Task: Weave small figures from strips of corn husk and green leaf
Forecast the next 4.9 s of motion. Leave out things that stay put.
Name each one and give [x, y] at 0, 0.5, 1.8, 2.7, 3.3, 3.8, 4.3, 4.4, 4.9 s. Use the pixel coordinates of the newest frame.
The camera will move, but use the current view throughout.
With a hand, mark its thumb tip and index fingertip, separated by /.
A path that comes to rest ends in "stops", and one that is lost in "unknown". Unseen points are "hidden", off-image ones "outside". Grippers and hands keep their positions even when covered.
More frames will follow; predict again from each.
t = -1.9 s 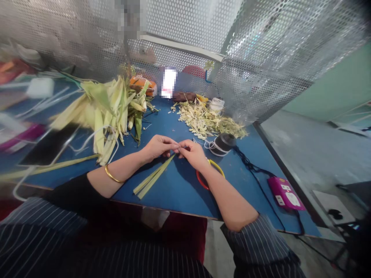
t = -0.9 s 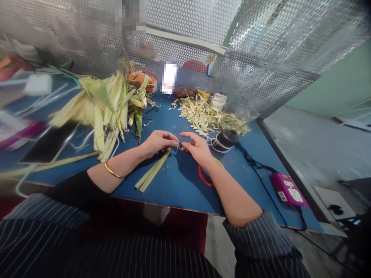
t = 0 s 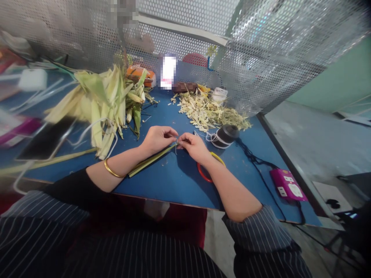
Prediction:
tied bundle of corn husk strips: [157, 157] [156, 159] [154, 158] [154, 159] [156, 158] [175, 171] [177, 169] [176, 166] [156, 155]
left hand: [175, 140]/[177, 138] [175, 137]/[177, 137] [175, 133]/[176, 135] [175, 133]/[172, 138] [174, 134]/[173, 139] [182, 145]/[183, 142] [182, 141]/[184, 147] [184, 142]/[184, 146] [177, 132]/[175, 136]
right hand: [179, 143]/[179, 144] [178, 139]/[179, 136] [187, 139]/[185, 140] [179, 141]/[179, 142] [180, 141]/[176, 139] [185, 133]/[183, 140] [189, 131]/[186, 138] [189, 131]/[187, 138] [188, 131]/[187, 128]

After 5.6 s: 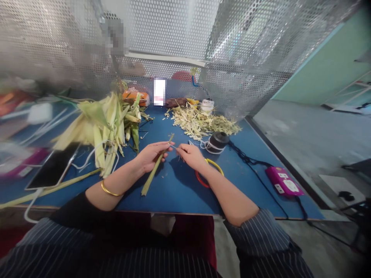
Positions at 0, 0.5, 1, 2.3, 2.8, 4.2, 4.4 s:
scissors with red and yellow handles: [206, 166] [202, 163] [211, 167] [182, 177] [184, 178] [181, 176] [181, 175]
right hand: [177, 149]/[179, 156] [210, 174]/[212, 167] [209, 171]/[203, 162] [185, 171]/[173, 172] [185, 172]/[174, 173] [181, 171]/[172, 170] [179, 170]/[172, 172]

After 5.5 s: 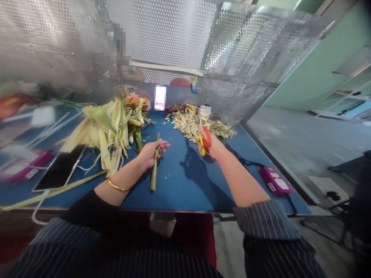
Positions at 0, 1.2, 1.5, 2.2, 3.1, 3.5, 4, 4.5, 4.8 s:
tied bundle of corn husk strips: [155, 162] [178, 164] [167, 130] [162, 134] [176, 137] [177, 137] [179, 139] [171, 149] [165, 148]
scissors with red and yellow handles: [203, 137] [188, 153] stops
left hand: [163, 141]/[167, 143] [169, 145]/[172, 135] [174, 146]/[176, 149] [170, 143]/[172, 145] [176, 152]/[176, 159] [180, 150]/[180, 156] [177, 149]/[180, 155] [170, 146]/[174, 149] [169, 143]/[173, 146]
right hand: [197, 129]/[197, 136] [172, 148]/[173, 154] [181, 141]/[179, 146] [171, 151]/[171, 153] [178, 145]/[178, 145] [178, 144]/[179, 147] [180, 146]/[182, 147] [174, 155]/[170, 156] [173, 154]/[169, 153]

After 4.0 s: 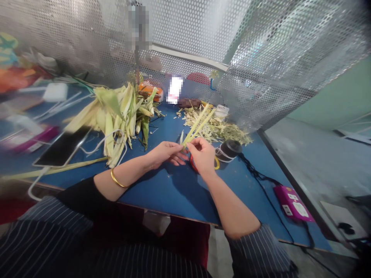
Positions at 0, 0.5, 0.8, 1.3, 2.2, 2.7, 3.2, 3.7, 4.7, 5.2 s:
tied bundle of corn husk strips: [189, 137] [178, 146] [173, 144] [180, 151] [183, 150] [183, 150] [182, 149] [182, 147] [175, 142] [181, 150]
left hand: [185, 147]/[187, 154] [178, 143]/[182, 146] [178, 139]/[182, 143] [185, 146]/[188, 152] [185, 148]/[187, 155] [185, 148]/[187, 156] [185, 147]/[187, 155] [181, 146]/[186, 151] [179, 140]/[180, 140] [186, 151]/[187, 153]
right hand: [189, 144]/[191, 146] [181, 153]/[177, 153] [181, 152]/[176, 150] [194, 139]/[194, 142] [198, 139]/[197, 136] [197, 137]/[198, 135] [196, 137]/[200, 138] [197, 137]/[199, 137] [197, 139]/[211, 131] [186, 143]/[184, 144]

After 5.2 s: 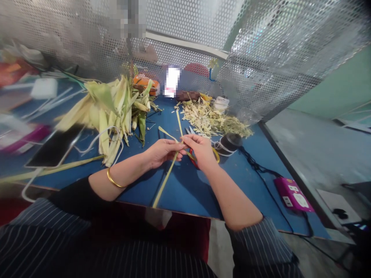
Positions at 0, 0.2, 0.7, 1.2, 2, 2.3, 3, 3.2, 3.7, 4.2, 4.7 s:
tied bundle of corn husk strips: [180, 145] [181, 146] [178, 145] [177, 148] [175, 141] [176, 140] [170, 137] [172, 138] [171, 134] [173, 137] [178, 137]
left hand: [185, 146]/[186, 149] [185, 146]/[187, 150] [182, 145]/[184, 147] [186, 153]/[185, 154] [177, 138]/[182, 139] [178, 138]/[183, 138] [172, 132]/[176, 132] [171, 132]/[175, 132] [172, 129]/[175, 130] [174, 131]/[177, 132] [178, 135]/[183, 136]
right hand: [184, 138]/[182, 140] [184, 138]/[186, 144] [184, 136]/[183, 144] [178, 143]/[177, 145] [183, 143]/[184, 148] [187, 141]/[186, 146] [180, 152]/[173, 152] [174, 155]/[172, 155] [186, 147]/[181, 144] [180, 146]/[184, 149] [189, 137]/[186, 138]

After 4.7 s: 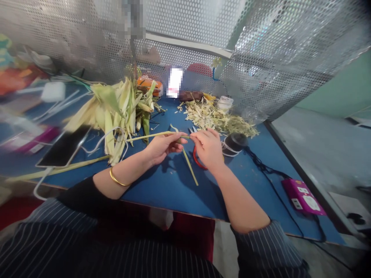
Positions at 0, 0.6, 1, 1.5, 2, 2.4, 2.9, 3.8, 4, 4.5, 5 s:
tied bundle of corn husk strips: [182, 137] [181, 148] [184, 144] [184, 144] [181, 148] [184, 146] [184, 147] [175, 146] [173, 142] [179, 144] [182, 144]
left hand: [182, 136]/[186, 136] [185, 156]/[189, 157] [190, 151]/[190, 153] [188, 143]/[189, 147] [188, 153]/[189, 157] [181, 145]/[183, 147] [186, 146]/[190, 146] [182, 142]/[183, 145] [177, 140]/[181, 138] [182, 140]/[185, 141] [181, 136]/[186, 139]
right hand: [193, 137]/[190, 138] [180, 147]/[178, 145] [186, 144]/[184, 146] [190, 140]/[187, 138] [182, 145]/[181, 141] [185, 147]/[182, 148] [191, 139]/[190, 142] [175, 161]/[172, 161] [176, 161]/[169, 158] [186, 144]/[184, 146] unknown

